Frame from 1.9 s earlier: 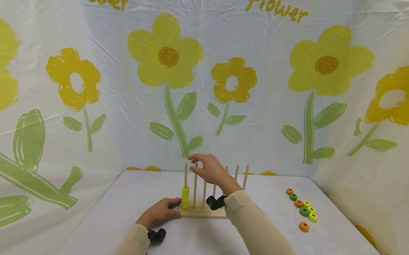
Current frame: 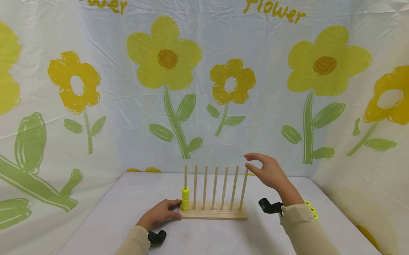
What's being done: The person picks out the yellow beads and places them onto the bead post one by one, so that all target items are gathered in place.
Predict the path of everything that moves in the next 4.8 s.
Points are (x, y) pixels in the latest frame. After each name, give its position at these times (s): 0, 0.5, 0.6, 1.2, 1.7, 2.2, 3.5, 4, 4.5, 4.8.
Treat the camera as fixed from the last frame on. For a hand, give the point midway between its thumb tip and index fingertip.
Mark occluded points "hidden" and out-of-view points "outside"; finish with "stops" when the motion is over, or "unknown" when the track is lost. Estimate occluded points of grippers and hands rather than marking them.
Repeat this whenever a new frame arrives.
right hand: (246, 162) (265, 167) (268, 169) (283, 179) (297, 189) (303, 200) (314, 221) unknown

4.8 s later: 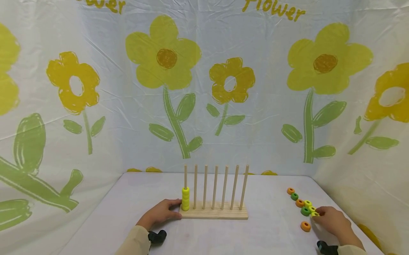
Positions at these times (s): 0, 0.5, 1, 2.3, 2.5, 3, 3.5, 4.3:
yellow bead: (315, 214) (310, 209) (300, 200) (278, 185) (275, 181) (264, 171) (251, 163) (226, 156)
right hand: (316, 220) (310, 213) (298, 203) (277, 187) (273, 183) (263, 172) (251, 164) (225, 157)

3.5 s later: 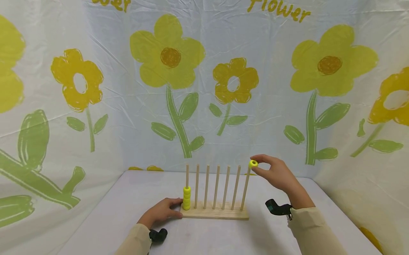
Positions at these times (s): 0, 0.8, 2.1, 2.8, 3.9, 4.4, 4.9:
yellow bead: (253, 164) (228, 156) (201, 157) (190, 161) (187, 185) stops
right hand: (253, 165) (228, 157) (200, 158) (189, 161) (187, 165) (190, 165) (200, 161)

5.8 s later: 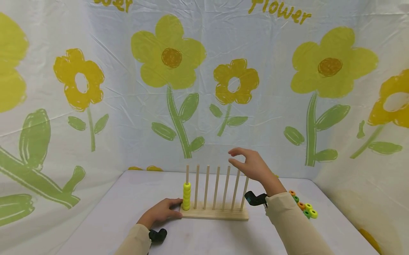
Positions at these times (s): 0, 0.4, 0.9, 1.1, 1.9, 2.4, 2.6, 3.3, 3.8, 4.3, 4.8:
right hand: (230, 158) (245, 159) (262, 165) (269, 169) (294, 186) (304, 198) (307, 201) (314, 213) (315, 216) (315, 217) (316, 219)

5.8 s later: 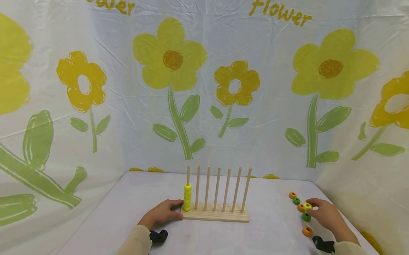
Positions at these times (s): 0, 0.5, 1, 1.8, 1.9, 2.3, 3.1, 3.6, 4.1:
yellow bead: (307, 206) (298, 200) (289, 191) (272, 174) (270, 171) (258, 164) (233, 157) (220, 155) (209, 156)
right hand: (307, 209) (299, 202) (289, 192) (272, 176) (270, 173) (259, 165) (233, 157) (219, 157) (208, 157)

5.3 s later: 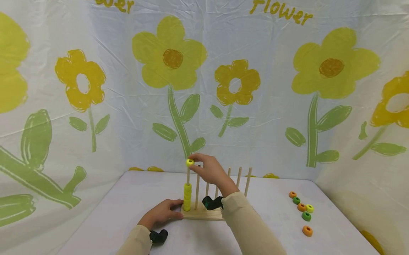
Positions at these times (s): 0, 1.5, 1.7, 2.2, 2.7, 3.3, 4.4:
yellow bead: (190, 163) (188, 182) stops
right hand: (189, 163) (193, 165) (195, 165) (204, 165) (221, 165) (243, 167) (280, 181)

